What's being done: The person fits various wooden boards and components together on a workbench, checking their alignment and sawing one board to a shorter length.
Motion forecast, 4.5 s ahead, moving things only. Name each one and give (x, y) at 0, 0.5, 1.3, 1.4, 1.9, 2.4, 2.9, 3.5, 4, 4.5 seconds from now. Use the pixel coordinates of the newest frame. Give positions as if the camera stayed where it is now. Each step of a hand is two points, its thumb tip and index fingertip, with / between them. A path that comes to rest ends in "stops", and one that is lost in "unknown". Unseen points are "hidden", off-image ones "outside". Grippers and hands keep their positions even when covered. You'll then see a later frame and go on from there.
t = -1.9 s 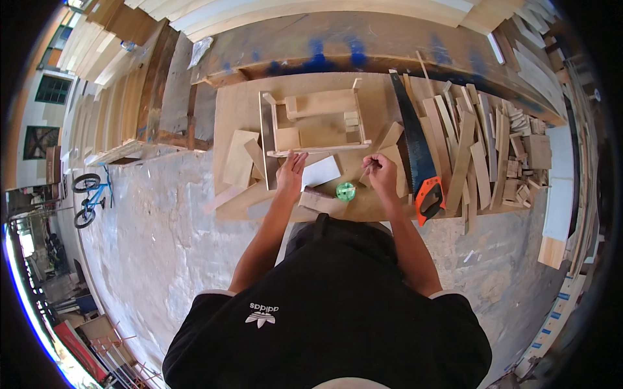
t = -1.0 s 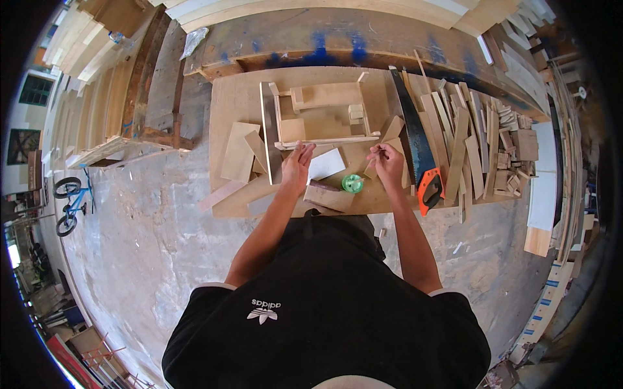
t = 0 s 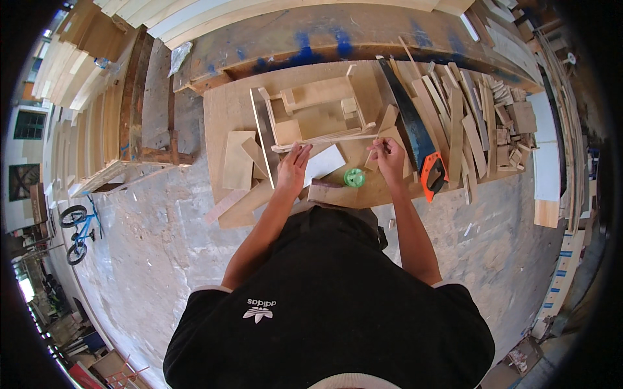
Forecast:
narrow pale plywood strip: (324, 142) (324, 150) (308, 158) (308, 158) (315, 155) (317, 155) (319, 155) stops
left hand: (294, 146)/(302, 145) (291, 156)/(299, 154) (274, 169)/(281, 164) (275, 169)/(282, 163) (280, 164)/(289, 160) (284, 161)/(290, 159) (286, 160)/(293, 157) stops
right hand: (377, 140)/(375, 144) (376, 145)/(375, 150) (367, 155)/(367, 153) (367, 156)/(368, 153) (370, 151)/(369, 145) (373, 148)/(372, 151) (378, 144)/(375, 150) (373, 146)/(379, 155) (374, 148)/(373, 150) (371, 153)/(369, 154)

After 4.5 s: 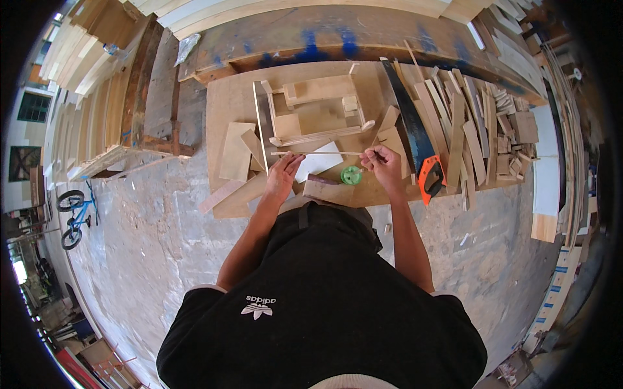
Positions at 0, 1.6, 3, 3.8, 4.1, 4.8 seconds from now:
narrow pale plywood strip: (318, 154) (330, 149) (322, 134) (323, 135) (311, 144) (293, 181)
left hand: (286, 155)/(294, 155) (296, 155)/(304, 156) (290, 138)/(297, 141) (293, 140)/(300, 144) (272, 149)/(284, 150) (243, 169)/(241, 181)
right hand: (368, 151)/(366, 153) (376, 146)/(373, 145) (377, 128)/(376, 131) (382, 125)/(380, 134) (388, 122)/(387, 139) (322, 148)/(328, 154)

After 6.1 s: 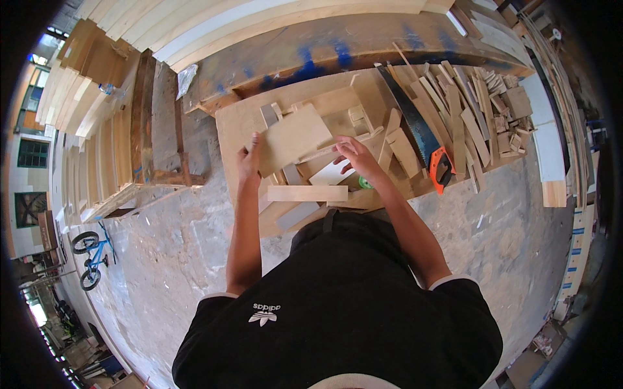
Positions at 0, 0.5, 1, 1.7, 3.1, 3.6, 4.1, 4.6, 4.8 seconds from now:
wide rectangular plywood panel: (292, 139) (338, 108) (311, 122) (304, 191) (248, 170) (261, 168) stops
long pinkish plywood board: (475, 136) (475, 136) (475, 136) (475, 136) (475, 136) (475, 136) (472, 134) (487, 133) (490, 147)
left hand: (254, 134)/(259, 145) (302, 113)/(308, 114) (274, 141)/(275, 138) (281, 203)/(282, 200) (237, 187)/(244, 190) (221, 158)/(219, 160) (449, 155)/(445, 156) (465, 137)/(461, 138) (461, 139)/(456, 140)
right hand: (339, 145)/(336, 142) (368, 103)/(363, 106) (339, 120)/(338, 125) (396, 149)/(397, 143) (407, 160)/(410, 154) (438, 165)/(441, 160) (465, 141)/(471, 132) (478, 141)/(481, 135) (486, 139)/(475, 140)

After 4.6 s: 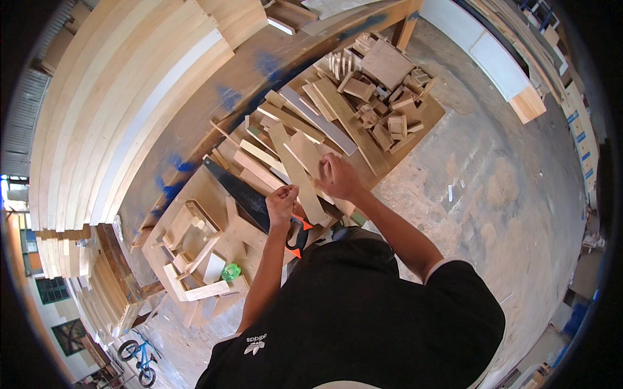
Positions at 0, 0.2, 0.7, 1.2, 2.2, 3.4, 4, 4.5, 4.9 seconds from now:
long pinkish plywood board: (316, 167) (318, 190) (278, 214) (228, 238) (203, 225) (148, 223) (165, 222) stops
left hand: (297, 187)/(296, 188) (290, 194)/(290, 195) (256, 224)/(262, 222) (200, 247)/(208, 260) (189, 246)/(199, 255) (141, 227)/(138, 220) (161, 236)/(161, 232) stops
right hand: (316, 179)/(324, 163) (319, 175)/(308, 183) (285, 193)/(269, 211) (232, 218)/(232, 225) (211, 217)/(214, 215) (152, 222)/(155, 216) (179, 204)/(178, 203) (174, 191)/(191, 192) (177, 189)/(194, 190)

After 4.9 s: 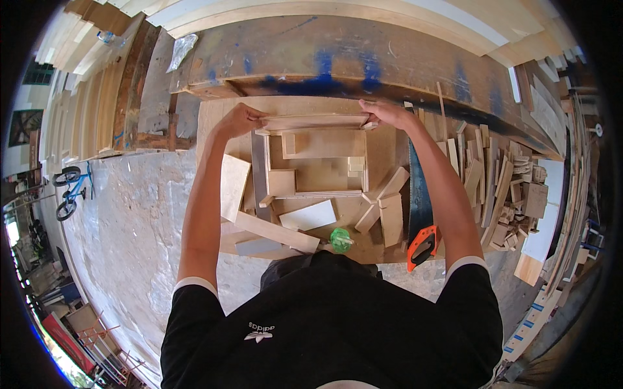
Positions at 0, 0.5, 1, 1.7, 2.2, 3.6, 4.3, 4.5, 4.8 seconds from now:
narrow pale plywood strip: (276, 233) (276, 233) (276, 233) (278, 231) (261, 240) (258, 255) stops
long pinkish plywood board: (314, 122) (317, 121) (322, 107) (376, 220) (388, 232) (324, 205) (319, 202) (319, 197) (320, 194)
left hand: (266, 124)/(267, 116) (267, 126)/(270, 117) (271, 107)/(269, 102) (288, 239)/(293, 223) (295, 237)/(287, 215) (284, 224)/(296, 210) (295, 197)/(304, 194) (297, 195)/(307, 191) (302, 191)/(312, 188)
right hand: (360, 100)/(360, 114) (369, 97)/(365, 111) (383, 88)/(373, 102) (440, 208)/(432, 200) (432, 228)/(426, 224) (373, 205)/(377, 201) (362, 216)/(372, 206) (358, 216)/(367, 204) (349, 218)/(359, 199)

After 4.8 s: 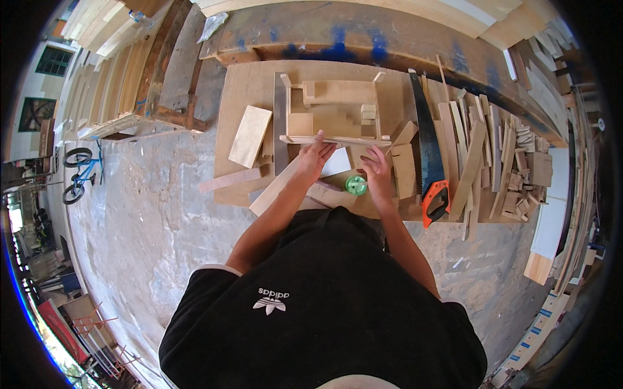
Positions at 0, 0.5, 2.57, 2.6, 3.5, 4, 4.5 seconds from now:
long pinkish plywood board: (336, 140) (335, 139) (335, 139) (334, 139) (334, 139) (333, 143) (372, 153)
left hand: (320, 133)/(328, 137) (316, 129)/(325, 134) (315, 130)/(322, 136) (315, 130)/(323, 136) (311, 130)/(319, 141) (306, 134)/(314, 144) (361, 153)/(362, 152)
right hand: (364, 163)/(372, 146) (358, 163)/(367, 143) (358, 141)/(358, 143) (359, 142)/(358, 143) (384, 147)/(386, 142) (382, 155)/(384, 149) (396, 185)/(397, 176)

